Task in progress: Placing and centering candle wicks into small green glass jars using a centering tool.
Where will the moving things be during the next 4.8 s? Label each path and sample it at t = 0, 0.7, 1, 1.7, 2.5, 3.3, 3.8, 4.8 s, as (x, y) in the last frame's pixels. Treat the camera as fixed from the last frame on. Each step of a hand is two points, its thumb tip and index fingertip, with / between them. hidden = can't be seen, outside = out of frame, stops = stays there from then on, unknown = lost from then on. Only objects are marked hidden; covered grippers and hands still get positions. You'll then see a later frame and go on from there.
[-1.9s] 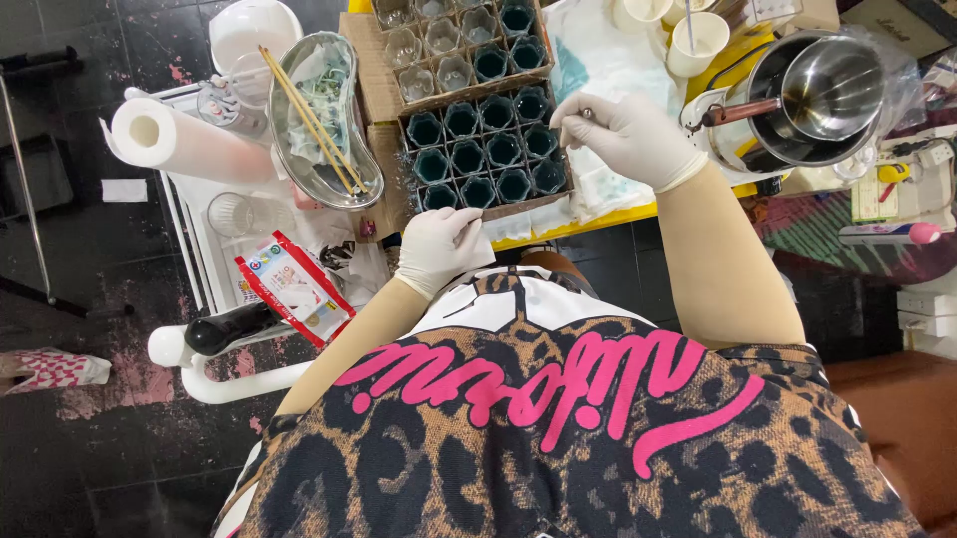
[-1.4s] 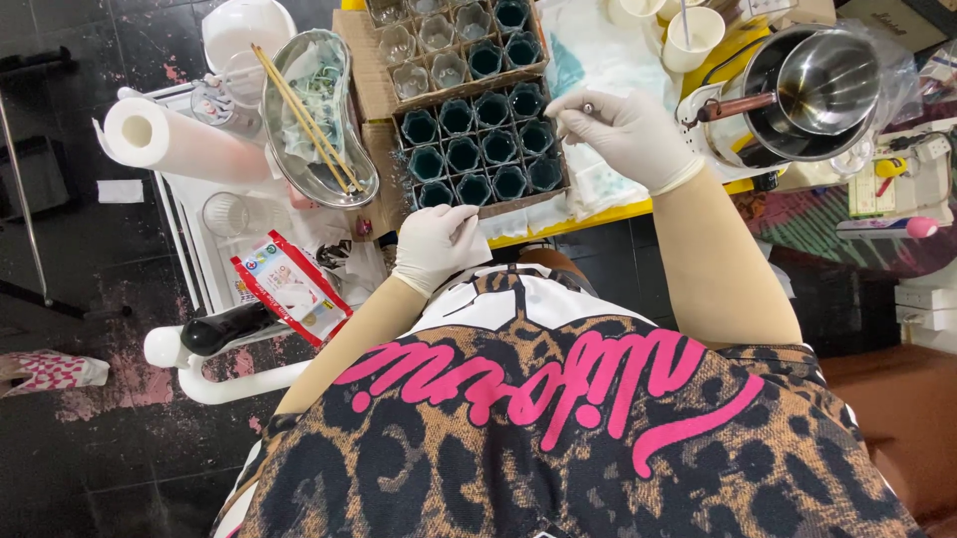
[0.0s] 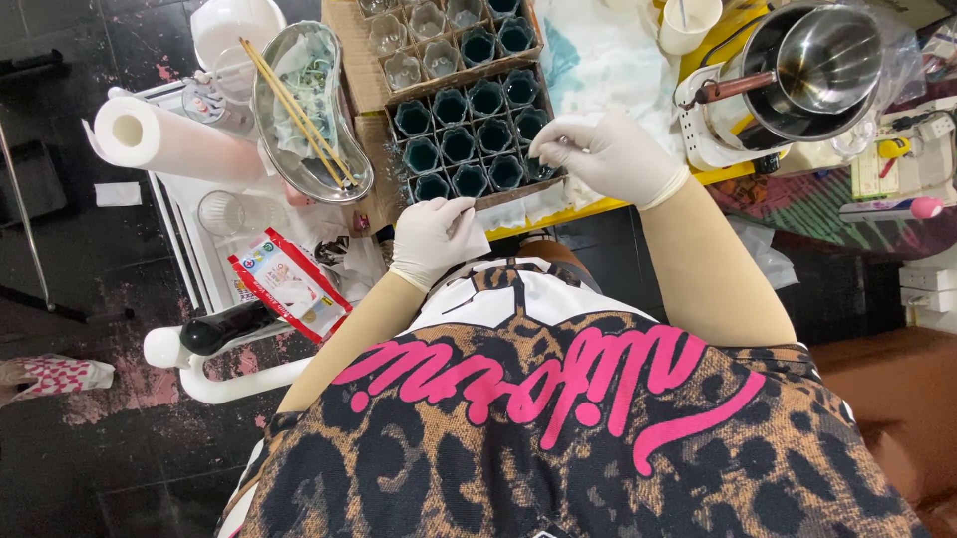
thin metal centering tool: (556, 148) (586, 136) (590, 137) (595, 130) (601, 138) (613, 170) (624, 158) (605, 134)
right hand: (542, 153)/(538, 149) (590, 126)/(583, 127) (598, 124)/(588, 124) (608, 113)/(599, 118) (615, 123)/(604, 122) (632, 168)/(619, 162) (657, 154)/(646, 144) (627, 125)/(618, 117)

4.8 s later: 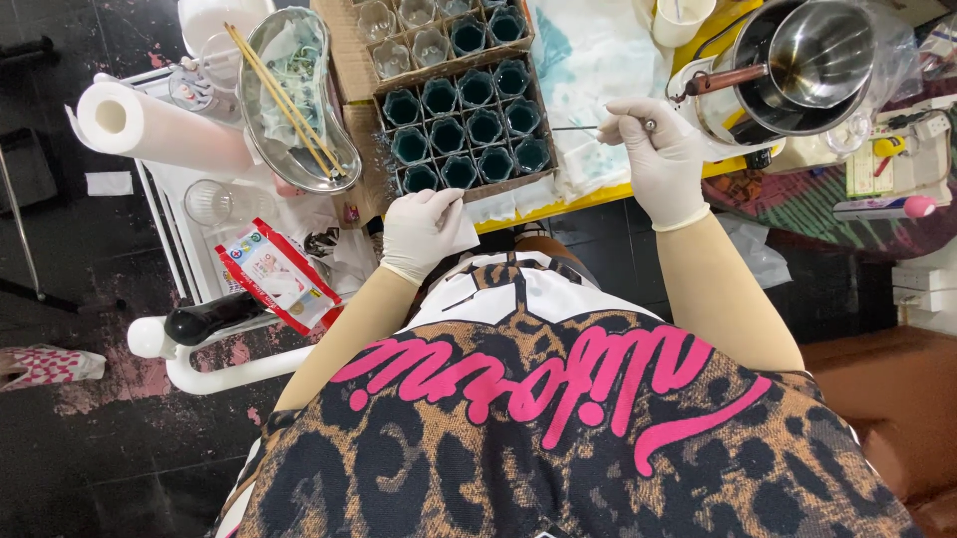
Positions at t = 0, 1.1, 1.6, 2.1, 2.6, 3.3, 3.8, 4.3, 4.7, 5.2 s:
thin metal centering tool: (601, 127) (585, 149) (579, 150) (575, 159) (570, 162) (565, 171) (557, 137) (558, 137) (553, 128) (546, 102)
right hand: (623, 118)/(614, 110) (593, 146)/(583, 139) (585, 147)/(576, 140) (580, 160)/(574, 153) (575, 158)/(568, 152) (565, 177)/(560, 171) (551, 129)/(543, 121) (548, 134)/(539, 126) (538, 121)/(530, 110) (529, 90)/(522, 85)

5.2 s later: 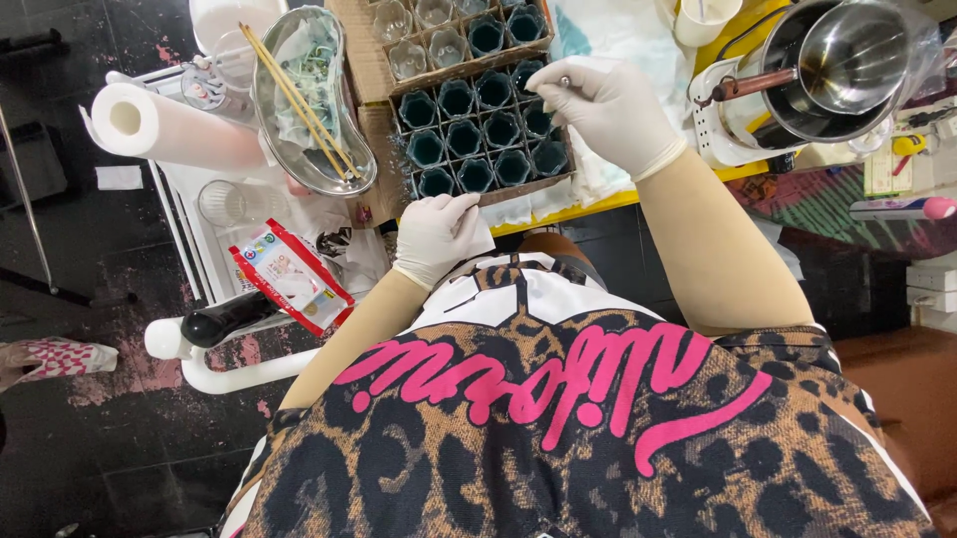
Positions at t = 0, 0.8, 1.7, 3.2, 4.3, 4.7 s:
thin metal centering tool: (558, 105) (557, 117) (538, 168) (602, 136) stops
right hand: (541, 92)/(534, 88) (542, 108)/(533, 102) (532, 178)/(520, 170) (607, 128)/(598, 127) (617, 121)/(608, 120) (616, 124)/(608, 121)

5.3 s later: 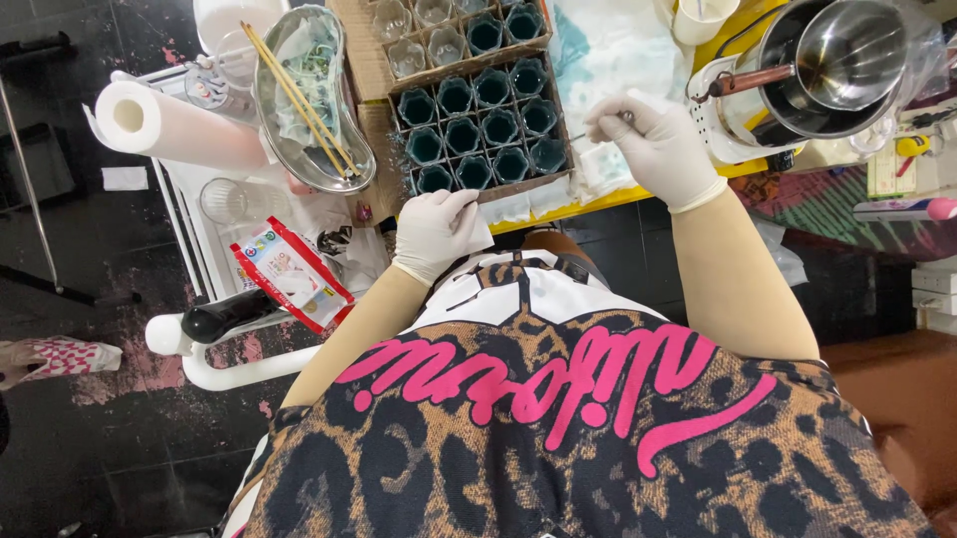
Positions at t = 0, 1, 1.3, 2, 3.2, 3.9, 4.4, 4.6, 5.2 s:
right hand: (601, 122)/(594, 123) (614, 122)/(606, 121) (598, 141)/(590, 141) (583, 142)/(572, 132) (591, 111)/(578, 107) (591, 124)/(580, 118) (606, 125)/(595, 121) (605, 134)/(594, 128) (586, 123)/(576, 113)

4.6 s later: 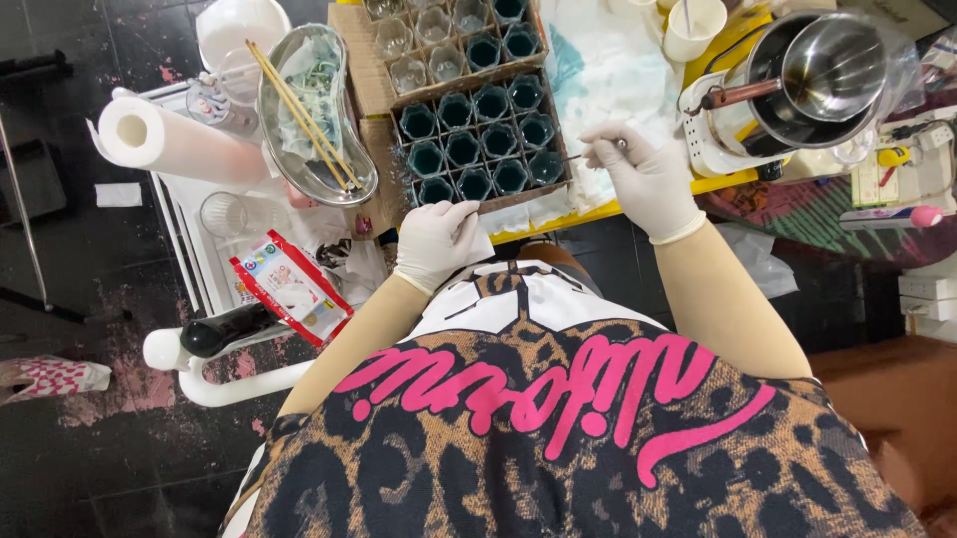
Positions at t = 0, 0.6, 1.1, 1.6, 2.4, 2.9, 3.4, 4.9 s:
thin metal centering tool: (589, 152) (579, 142) (584, 153) (591, 151) (592, 151) (591, 156) (594, 152) (568, 165)
right hand: (599, 147)/(589, 141) (581, 137)/(572, 127) (593, 145)/(582, 137) (600, 143)/(589, 137) (601, 146)/(591, 141) (600, 148)/(592, 142) (603, 142)/(595, 140) (565, 163)/(553, 154)

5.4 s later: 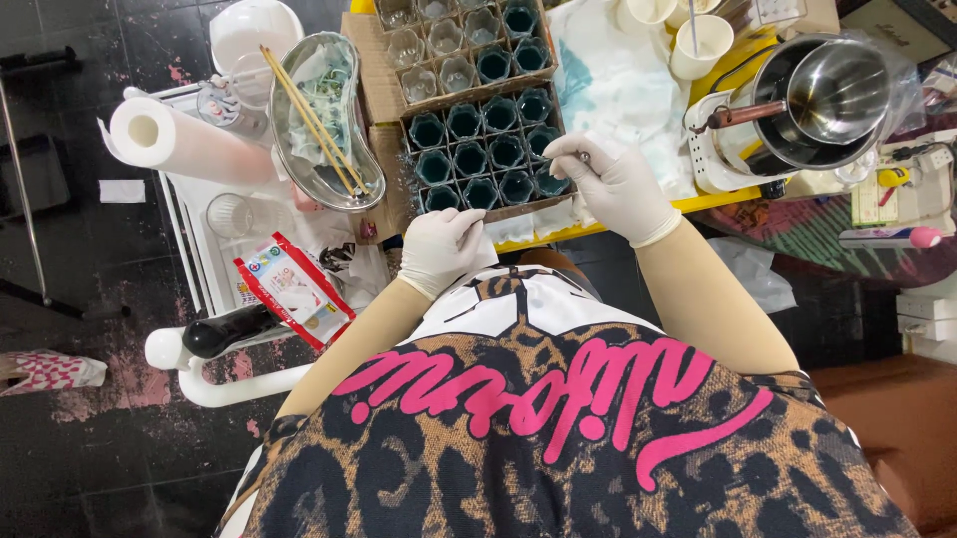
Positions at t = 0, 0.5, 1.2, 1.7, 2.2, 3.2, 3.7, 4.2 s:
thin metal centering tool: (570, 166) (569, 162) (572, 159) (558, 173) (563, 169) (572, 172) (560, 177) (548, 178)
right hand: (561, 161)/(552, 155) (566, 153)/(555, 147) (569, 150)/(560, 145) (549, 171)/(537, 160) (555, 166)/(544, 158) (570, 167)/(558, 163) (549, 174)/(542, 168) (535, 177)/(527, 171)

